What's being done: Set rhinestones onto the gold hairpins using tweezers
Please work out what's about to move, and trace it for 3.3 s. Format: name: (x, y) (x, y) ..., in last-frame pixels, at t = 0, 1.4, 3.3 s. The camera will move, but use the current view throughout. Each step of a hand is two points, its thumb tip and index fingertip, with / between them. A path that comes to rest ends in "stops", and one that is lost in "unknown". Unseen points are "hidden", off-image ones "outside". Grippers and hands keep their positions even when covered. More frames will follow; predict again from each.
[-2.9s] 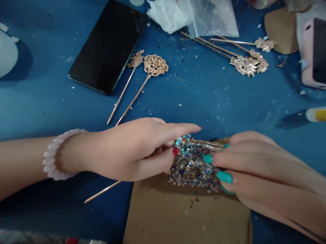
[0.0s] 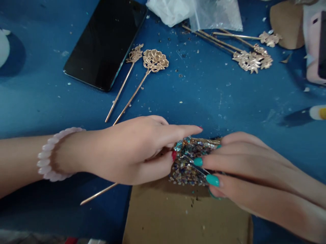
left hand: (172, 152)/(182, 163) (173, 151)/(208, 136) (173, 148)/(209, 138)

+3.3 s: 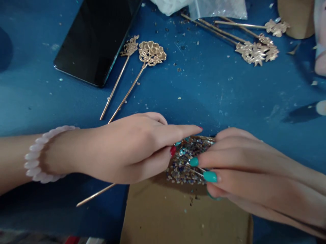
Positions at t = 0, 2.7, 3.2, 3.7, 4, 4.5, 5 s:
gold butterfly hairpin with rhinestones: (178, 145) (183, 125) (182, 123) (181, 123) stops
metal tweezers: (200, 172) hidden (193, 148) (189, 144) (188, 143) (189, 140) (190, 139)
left hand: (171, 147)/(209, 136) (172, 131)/(179, 143) (173, 129)/(176, 143) (173, 130)/(193, 97) (176, 133)/(196, 103) (174, 132)/(194, 104) (171, 132)/(192, 107)

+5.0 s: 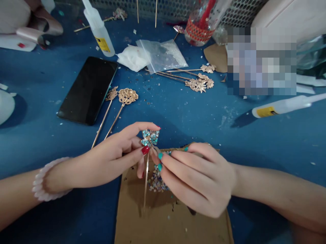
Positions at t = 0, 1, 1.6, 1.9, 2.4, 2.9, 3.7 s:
right hand: (168, 178)/(163, 171) (170, 185)/(163, 172) (173, 189)/(162, 174) (174, 191)/(161, 176) (173, 190)/(162, 177) (174, 189)/(161, 173) (173, 198)/(161, 176)

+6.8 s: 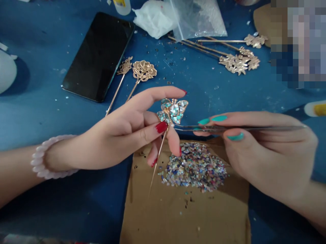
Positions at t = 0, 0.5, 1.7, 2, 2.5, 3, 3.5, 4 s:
gold butterfly hairpin with rhinestones: (170, 120) (171, 122) (172, 123) (171, 127) (164, 129) (163, 130) (167, 131) (167, 133)
metal tweezers: (237, 128) (233, 130) (235, 129) (234, 132) (236, 138) (240, 152) (243, 156) (242, 152)
left hand: (166, 123)/(183, 97) (169, 127)/(185, 104) (166, 133)/(187, 104) (170, 146)/(189, 105) (163, 148)/(192, 102) (165, 153)/(205, 118) (167, 153)/(199, 161) (166, 153)/(203, 148)
right hand: (213, 129)/(215, 122) (207, 128)/(206, 126) (208, 127)/(206, 129) (206, 130)/(203, 135) (206, 136)/(203, 137) (208, 146)/(201, 152) (207, 149)/(202, 152) (208, 148)/(209, 150)

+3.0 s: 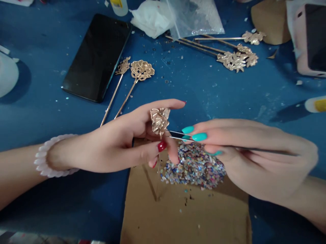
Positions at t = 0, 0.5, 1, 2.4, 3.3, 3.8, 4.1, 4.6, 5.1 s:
gold butterfly hairpin with rhinestones: (160, 128) (164, 129) (165, 131) (166, 133) (167, 136) (167, 139) stops
metal tweezers: (234, 147) (237, 151) (236, 147) (234, 148) (235, 151) (217, 154) (206, 155) (188, 158) (187, 159)
left hand: (163, 150)/(201, 115) (165, 150)/(196, 157) (163, 151)/(200, 145) (164, 151)/(204, 121) (162, 152)/(199, 120) (161, 156)/(192, 117) (158, 161)/(203, 134) (160, 159)/(194, 121) (160, 157)/(192, 119)
right hand: (204, 142)/(196, 148) (204, 146)/(197, 147) (205, 144)/(204, 146) (204, 144)/(204, 149) (208, 148)/(207, 154) unknown

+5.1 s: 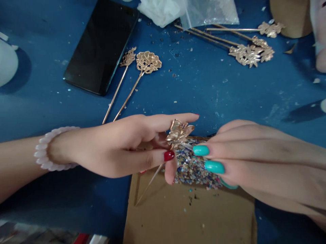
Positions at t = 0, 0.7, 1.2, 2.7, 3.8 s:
left hand: (167, 155)/(201, 115) (166, 157)/(200, 118) (167, 158)/(202, 122) (168, 158)/(207, 123) (169, 156)/(202, 120)

